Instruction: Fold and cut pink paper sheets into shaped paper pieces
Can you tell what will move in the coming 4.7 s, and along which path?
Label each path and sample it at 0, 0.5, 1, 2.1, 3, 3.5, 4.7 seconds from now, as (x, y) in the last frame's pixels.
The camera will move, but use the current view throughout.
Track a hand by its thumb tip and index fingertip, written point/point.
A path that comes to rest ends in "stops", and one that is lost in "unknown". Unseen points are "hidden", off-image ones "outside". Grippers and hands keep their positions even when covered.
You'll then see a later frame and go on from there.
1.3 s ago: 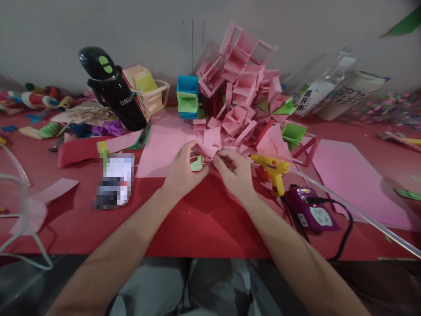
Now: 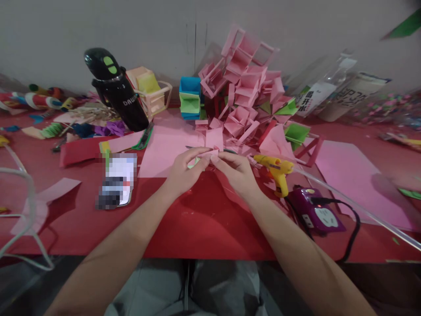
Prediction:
small folded pink paper piece: (212, 156) (213, 158) (212, 165) (212, 172) (212, 176) (212, 175) (213, 156)
left hand: (210, 157)/(214, 151) (211, 159)/(217, 155) (208, 162)/(215, 164) (208, 165)/(206, 168) (209, 168)/(209, 172) (202, 167)/(203, 173) (208, 157)/(208, 156)
right hand: (212, 159)/(206, 160) (213, 158)/(212, 158) (214, 161)/(211, 160) (215, 163)/(213, 168) (212, 165)/(212, 170) (215, 162)/(215, 169) (227, 149)/(222, 150)

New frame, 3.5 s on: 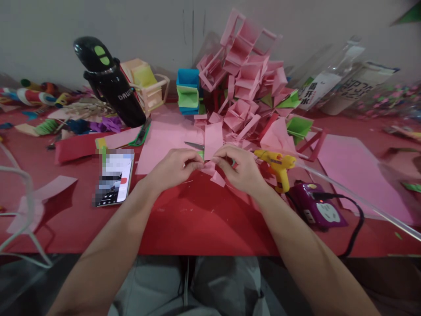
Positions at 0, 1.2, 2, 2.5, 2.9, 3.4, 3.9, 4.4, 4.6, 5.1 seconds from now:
small folded pink paper piece: (211, 171) (212, 151) (209, 155) (209, 153) (210, 153) (209, 153) (209, 156) (208, 154) (207, 152) (211, 153)
left hand: (200, 163)/(202, 169) (206, 152)/(207, 151) (204, 151)/(208, 151) (205, 153)/(206, 153) (208, 154)/(198, 140) (204, 152)/(201, 149) (203, 154)/(204, 147) (201, 150)/(208, 147) (199, 146)/(203, 144) (198, 151)/(202, 150)
right hand: (214, 158)/(214, 165) (226, 144)/(221, 145) (216, 153)/(216, 157) (215, 154)/(215, 154) (219, 151)/(221, 151) (220, 150)/(221, 151) (216, 153)/(219, 153) (210, 156)/(215, 145) (209, 157)/(211, 152) (220, 150)/(221, 138)

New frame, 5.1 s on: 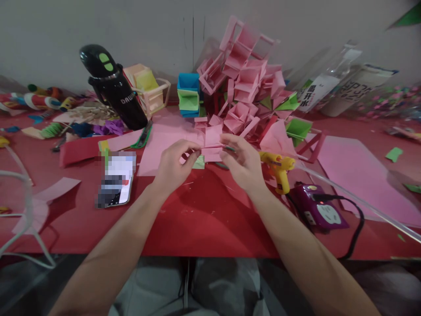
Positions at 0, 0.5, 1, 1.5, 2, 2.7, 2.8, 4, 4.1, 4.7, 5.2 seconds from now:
small folded pink paper piece: (211, 154) (216, 155) (216, 161) (214, 157) (215, 160) (211, 163) (211, 165) (208, 173) (208, 173) (208, 170) (209, 167)
left hand: (198, 153)/(202, 152) (207, 165)/(209, 161) (211, 174)/(214, 148) (207, 167)/(210, 144) (209, 170)/(215, 149) (207, 157)/(207, 158) (207, 160)/(205, 158) (202, 168)/(203, 170) stops
right hand: (219, 152)/(220, 140) (221, 156)/(220, 143) (225, 158)/(215, 149) (220, 150)/(221, 150) (220, 150)/(221, 155) (218, 156)/(212, 157) (214, 159)/(208, 160) (209, 164)/(201, 167) (209, 164)/(202, 168) (212, 161)/(205, 165) (213, 158)/(207, 163)

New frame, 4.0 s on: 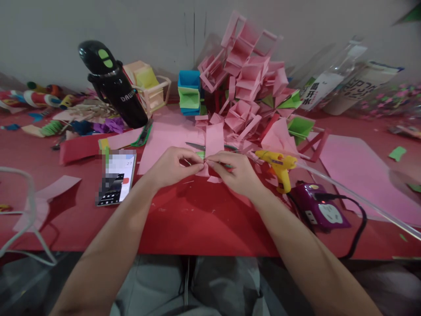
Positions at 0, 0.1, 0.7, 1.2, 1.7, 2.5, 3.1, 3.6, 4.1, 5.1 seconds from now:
small folded pink paper piece: (209, 171) (208, 171) (209, 168) (210, 166) (210, 165) (210, 155) (211, 154) (211, 151) stops
left hand: (203, 166)/(204, 168) (203, 166)/(204, 168) (203, 164)/(202, 168) (201, 164)/(202, 168) (201, 164)/(200, 169) (203, 156)/(205, 154) (207, 154)/(206, 149) (209, 153)/(210, 148) (205, 152)/(209, 153) (204, 155)/(211, 154)
right hand: (210, 163)/(202, 166) (210, 163)/(203, 166) (213, 159)/(206, 163) (214, 157)/(208, 161) (214, 156)/(209, 159) (216, 153)/(217, 157) (216, 152)/(216, 157) (213, 154)/(213, 156) (210, 157)/(210, 159) (212, 158)/(214, 162)

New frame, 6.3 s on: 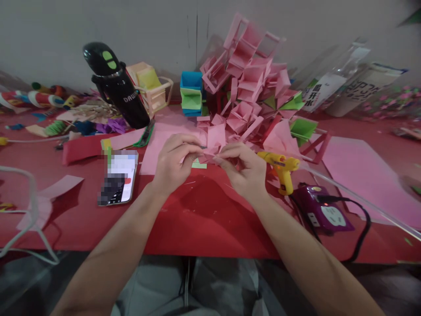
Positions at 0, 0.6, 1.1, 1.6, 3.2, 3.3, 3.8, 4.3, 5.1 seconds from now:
small folded pink paper piece: (209, 156) (210, 157) (211, 156) (210, 156) (188, 150) (188, 150) (192, 146) (214, 122) hidden
pink rectangular paper strip: (216, 138) (216, 138) (216, 138) (216, 138) (216, 143) (214, 144) (217, 156) stops
left hand: (201, 151)/(204, 154) (202, 152)/(203, 154) (208, 154)/(201, 142) (208, 153)/(206, 152) (183, 141)/(184, 143) (186, 143)/(187, 145) (188, 140)/(186, 138) (190, 162)/(180, 146) (194, 164)/(184, 152)
right hand: (218, 158)/(217, 160) (217, 158)/(218, 158) (219, 155)/(223, 151) (214, 156)/(218, 150) (220, 143)/(218, 139) (211, 147)/(214, 146) (195, 144)/(195, 141) (211, 118)/(214, 110) (207, 110)/(205, 109)

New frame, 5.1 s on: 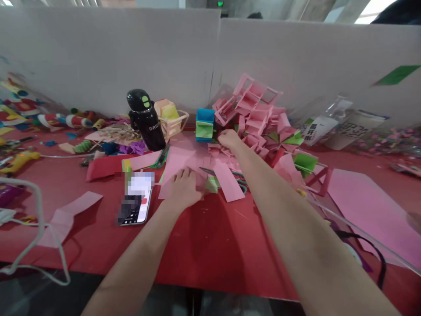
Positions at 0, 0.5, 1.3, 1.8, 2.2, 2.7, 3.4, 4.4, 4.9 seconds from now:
large pink paper sheet: (184, 173) (182, 170) (205, 168) (220, 167) (217, 165) (217, 166) (218, 174) (216, 189) (218, 189)
left hand: (205, 189)/(196, 176) (193, 178)/(192, 176) unknown
right hand: (216, 139)/(215, 138) (221, 133)/(220, 135) (237, 154)/(229, 155) (233, 168)/(234, 165) (240, 168)/(237, 165) (244, 169)/(243, 161) (244, 168)/(246, 162) (233, 177)/(232, 179) (210, 213)/(209, 173)

